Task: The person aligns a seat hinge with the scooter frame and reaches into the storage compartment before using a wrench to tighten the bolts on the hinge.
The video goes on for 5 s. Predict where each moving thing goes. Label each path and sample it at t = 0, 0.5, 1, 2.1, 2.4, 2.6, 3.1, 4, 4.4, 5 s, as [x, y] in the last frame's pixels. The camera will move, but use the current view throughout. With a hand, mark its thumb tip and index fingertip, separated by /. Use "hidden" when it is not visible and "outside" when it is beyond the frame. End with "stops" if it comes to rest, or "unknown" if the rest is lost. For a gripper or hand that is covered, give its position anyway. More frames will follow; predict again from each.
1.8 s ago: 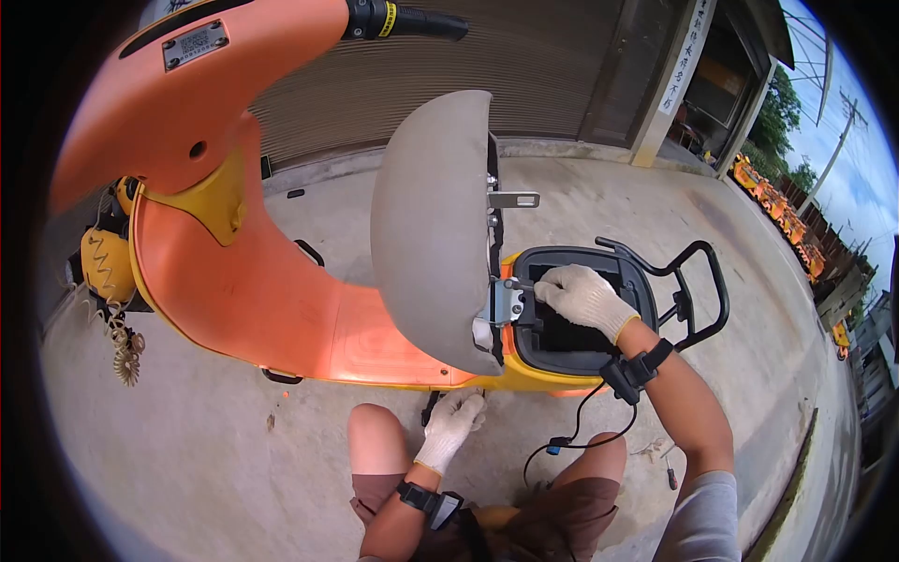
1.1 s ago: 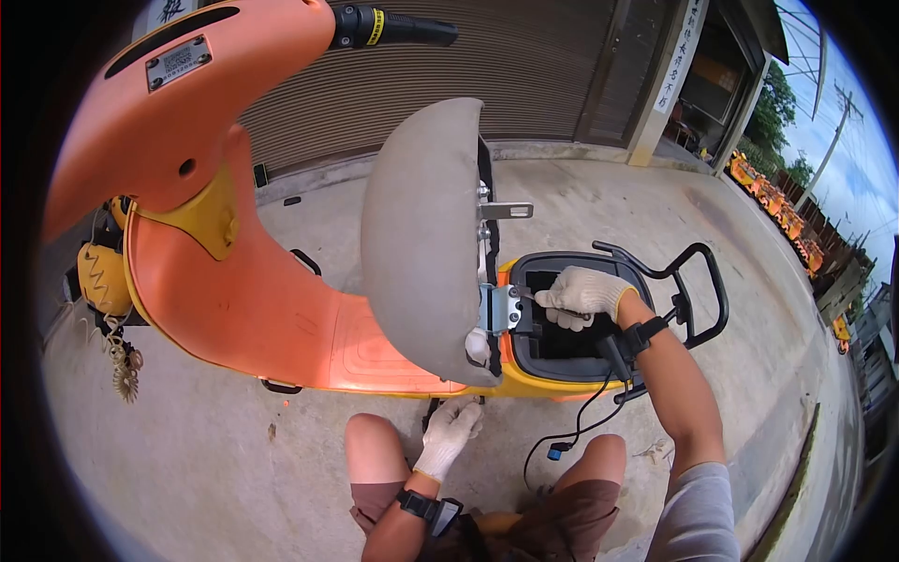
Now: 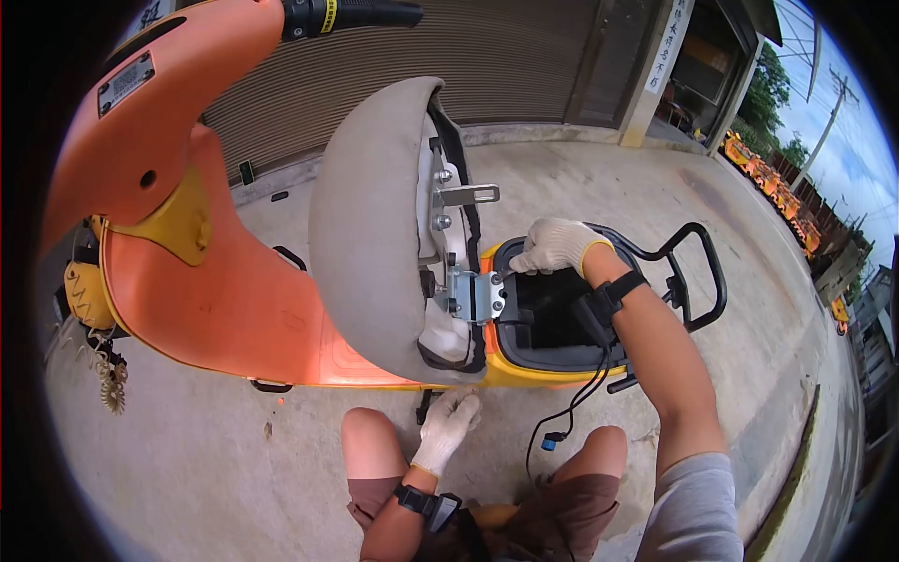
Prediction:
small metal wrench: [511, 271] [497, 310] [514, 269] [509, 306] [510, 278] [511, 270] [520, 320] [512, 280] [512, 278] [508, 272]
right hand: [516, 266]/[537, 272] [490, 307]/[482, 331] [525, 267]/[539, 274] [507, 299]/[496, 311] [517, 279]/[536, 288] [516, 267]/[534, 272] [505, 297]/[517, 336] [517, 277]/[533, 287] [519, 279]/[544, 292] [512, 291]/[504, 292]

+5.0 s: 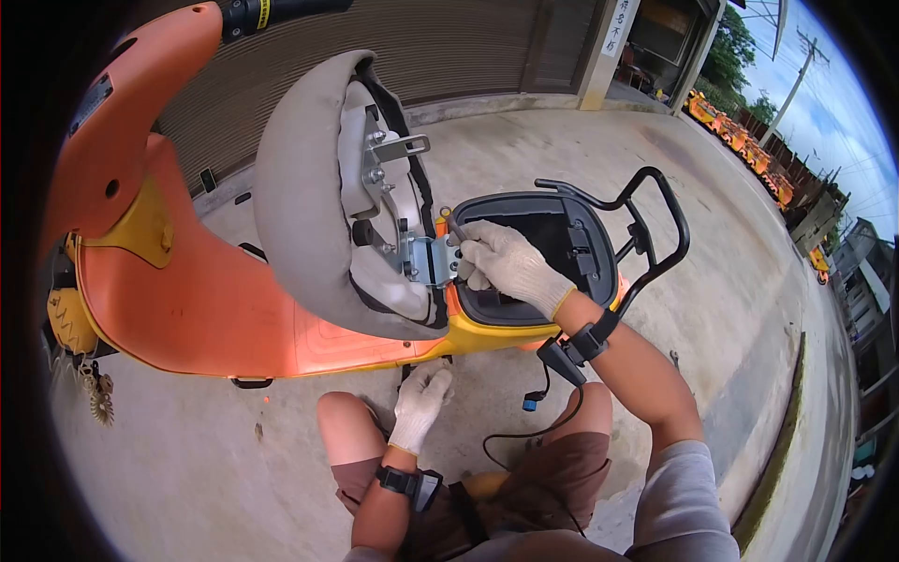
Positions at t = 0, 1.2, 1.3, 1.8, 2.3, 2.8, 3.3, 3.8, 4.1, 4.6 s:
small metal wrench: [459, 232] [451, 253] [456, 235] [463, 235] [480, 261] [452, 253] [462, 236] [450, 263] [449, 261] [465, 238]
left hand: [444, 373]/[447, 369] [442, 369]/[445, 367] [440, 372]/[443, 374] [438, 370]/[440, 365] [440, 371]/[443, 373] [443, 373]/[446, 374] [440, 370]/[443, 373] [459, 369]/[455, 364] stops
right hand: [465, 249]/[458, 253] [447, 259]/[432, 277] [463, 252]/[453, 267] [467, 233]/[482, 241] [468, 248]/[485, 279] [452, 261]/[442, 271] [461, 227]/[489, 237] [447, 263]/[432, 276] [457, 270]/[447, 283] [471, 238]/[496, 237]

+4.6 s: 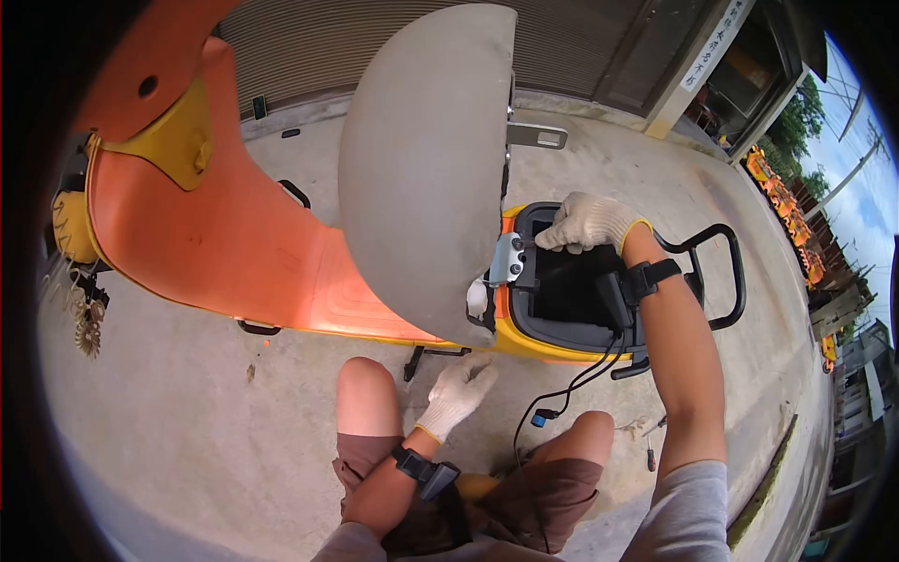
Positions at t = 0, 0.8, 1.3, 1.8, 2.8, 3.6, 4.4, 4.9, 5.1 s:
gray scooter seat: [426, 173] [426, 173] [426, 173] [426, 173] [426, 173] [426, 173] [426, 173] [514, 181] [591, 191]
small metal wrench: [534, 242] [534, 255] [534, 264] [531, 237] [539, 254] [523, 322] [526, 267] stops
left hand: [493, 371]/[486, 361] [498, 373]/[492, 360] [486, 376]/[480, 363] [470, 370]/[466, 370] [474, 373]/[469, 363] [467, 374]/[462, 364] [418, 347]/[393, 312] [601, 163]/[589, 53] [694, 206]/[717, 123]
right hand: [541, 245]/[565, 250] [535, 237]/[561, 253] [540, 255]/[527, 269] [539, 236]/[560, 244] [551, 257]/[550, 272] [517, 285]/[505, 314] [520, 275]/[516, 260] [513, 271]/[520, 260] [519, 277]/[522, 263]

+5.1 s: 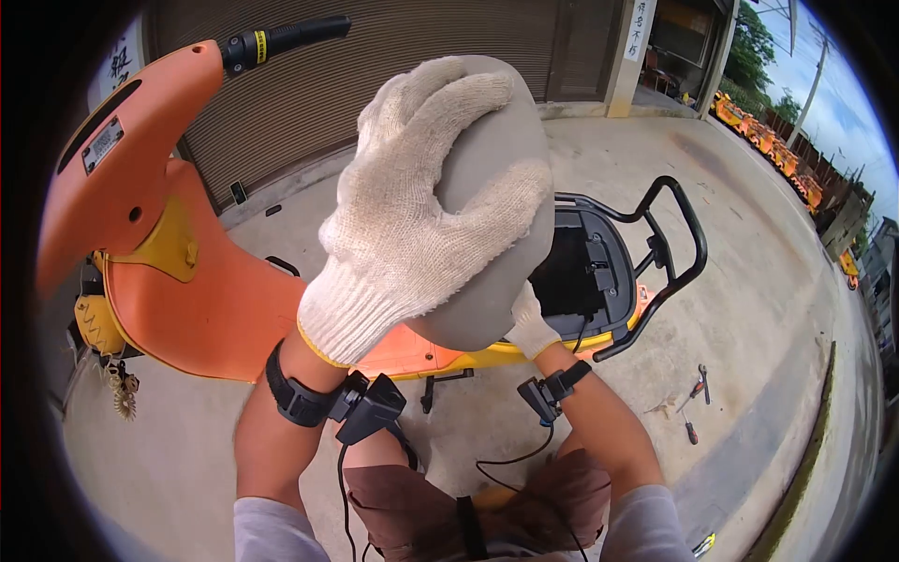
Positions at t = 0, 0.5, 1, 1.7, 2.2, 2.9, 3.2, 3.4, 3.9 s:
gray scooter seat: [471, 197] [413, 224] [408, 234] [372, 231] [361, 230] [365, 233] [374, 230] [378, 229] hidden
small metal wrench: [473, 280] [465, 279] [468, 276] [484, 265] [478, 273] [503, 323] [467, 289] [483, 276] [477, 274]
left hand: [512, 174]/[506, 89] [373, 152]/[376, 90] [348, 130]/[357, 91] [327, 167]/[334, 107] [327, 175]/[328, 110] [374, 149]/[374, 86] [358, 156]/[359, 90] [376, 147]/[380, 90] unknown
right hand: [470, 290]/[472, 277] [463, 285]/[466, 279] [462, 287]/[467, 280] [501, 277]/[499, 267] [492, 265]/[505, 270] [478, 302]/[494, 330] [480, 294]/[476, 321] [494, 276]/[505, 290] [483, 271]/[507, 274]

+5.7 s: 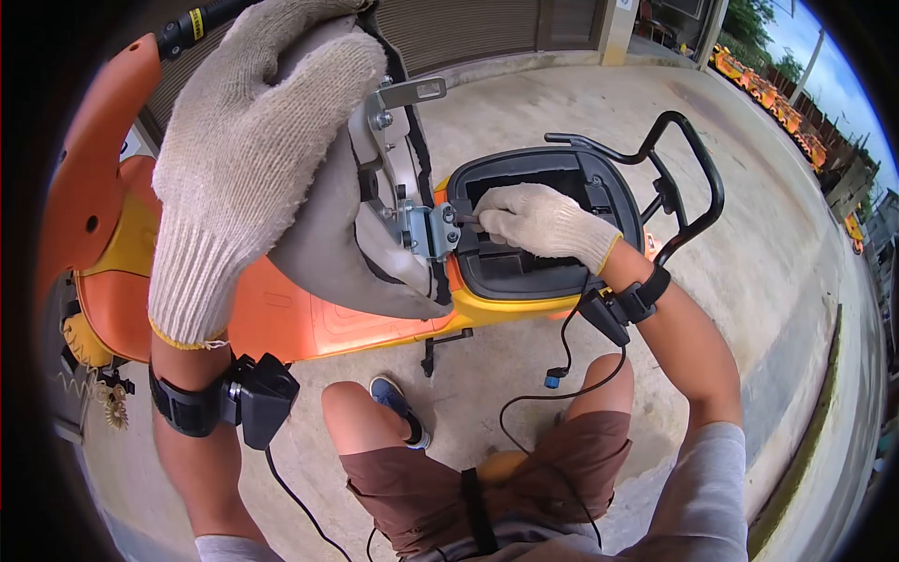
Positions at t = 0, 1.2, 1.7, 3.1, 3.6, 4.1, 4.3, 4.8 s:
gray scooter seat: [358, 176] [341, 184] [333, 180] [335, 175] [354, 167] [360, 173] [356, 169] [339, 175]
small metal wrench: [468, 219] [461, 228] [461, 226] [462, 227] [511, 254] [467, 218] [466, 215] [462, 223]
left hand: [349, 59]/[358, 5] [347, 53]/[349, 6] [324, 54]/[325, 10] [336, 61]/[340, 17] [345, 55]/outside [335, 64]/[343, 7] [328, 67]/[339, 9] [329, 75]/[335, 10]
right hand: [490, 215]/[486, 219] [471, 236]/[468, 248] [466, 222]/[497, 224] [476, 220]/[484, 213] [474, 245]/[501, 264] [481, 235]/[475, 242] [479, 212]/[492, 218] [473, 221]/[505, 219]

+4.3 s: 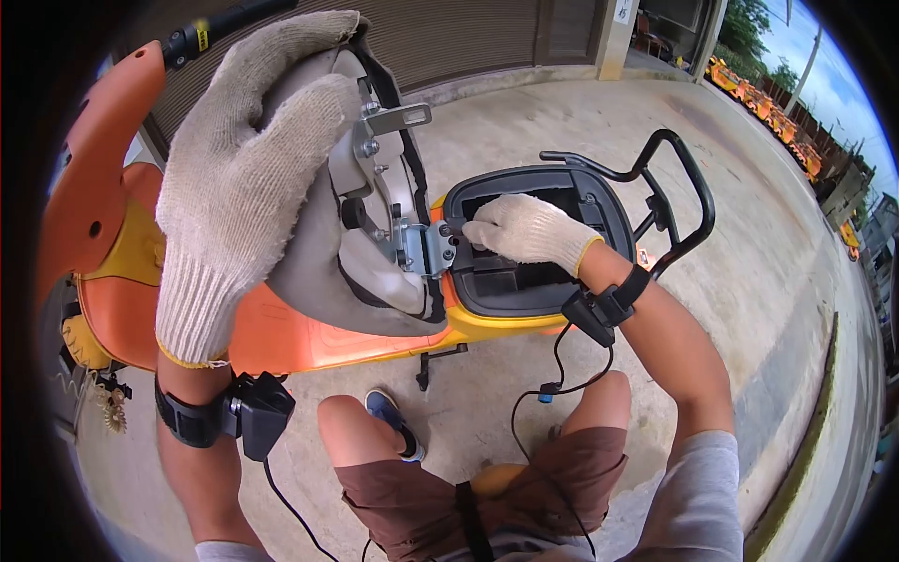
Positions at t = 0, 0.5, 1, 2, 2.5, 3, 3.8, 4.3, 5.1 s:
gray scooter seat: [354, 194] [339, 199] [335, 198] [316, 205] [314, 214] [315, 208] [306, 214] [306, 211] [284, 214]
small metal wrench: [461, 233] [457, 241] [471, 303] [459, 250] [462, 244] [456, 240] [461, 304] [463, 242] [461, 281]
left hand: [327, 94]/[338, 34] [328, 102]/[334, 35] [345, 101]/[346, 36] [311, 109]/[316, 44] [291, 117]/[299, 51] [289, 119]/[297, 53] [278, 121]/[288, 58] [260, 137]/[264, 71] [213, 277]/[203, 206]
right hand: [474, 231]/[486, 237] [468, 239]/[499, 238] [451, 267]/[445, 302] [466, 252]/[499, 266] [466, 256]/[453, 265] [461, 242]/[492, 235] [454, 283]/[453, 305] [472, 239]/[500, 245] [460, 273]/[455, 306]

